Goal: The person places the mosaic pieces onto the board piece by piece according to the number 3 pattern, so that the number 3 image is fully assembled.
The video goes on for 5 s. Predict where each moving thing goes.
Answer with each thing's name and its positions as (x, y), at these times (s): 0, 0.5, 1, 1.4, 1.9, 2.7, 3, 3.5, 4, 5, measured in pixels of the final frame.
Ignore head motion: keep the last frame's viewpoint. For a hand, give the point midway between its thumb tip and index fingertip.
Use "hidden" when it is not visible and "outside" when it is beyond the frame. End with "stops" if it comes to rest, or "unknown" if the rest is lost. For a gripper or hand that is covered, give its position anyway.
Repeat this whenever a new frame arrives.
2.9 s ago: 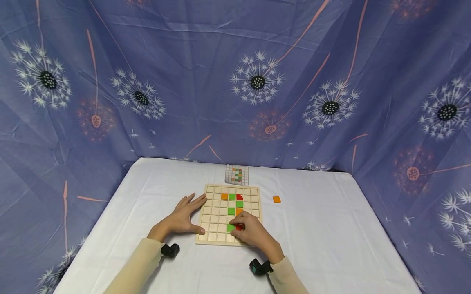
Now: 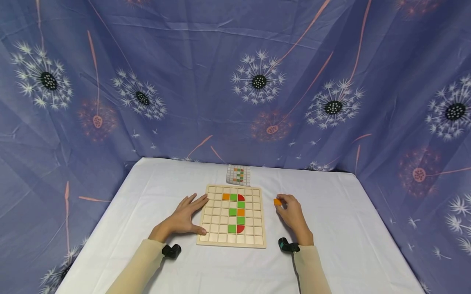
orange square mosaic tile: (277, 202) (276, 203) (274, 205) (268, 205) (263, 207) (256, 210) (250, 212) (241, 217) (230, 224) (223, 229)
right hand: (277, 202) (276, 205) (275, 206) (269, 208) (263, 209) (254, 213) (249, 215) (240, 220) (228, 228) (221, 232)

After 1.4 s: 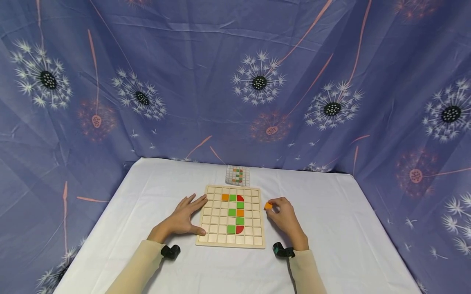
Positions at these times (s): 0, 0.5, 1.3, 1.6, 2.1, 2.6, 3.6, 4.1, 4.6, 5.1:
orange square mosaic tile: (268, 206) (263, 208) (255, 211) (250, 212) (241, 217) (229, 224) (223, 229) (223, 229) (223, 229) hidden
right hand: (268, 209) (263, 210) (254, 213) (249, 215) (240, 220) (228, 228) (221, 232) stops

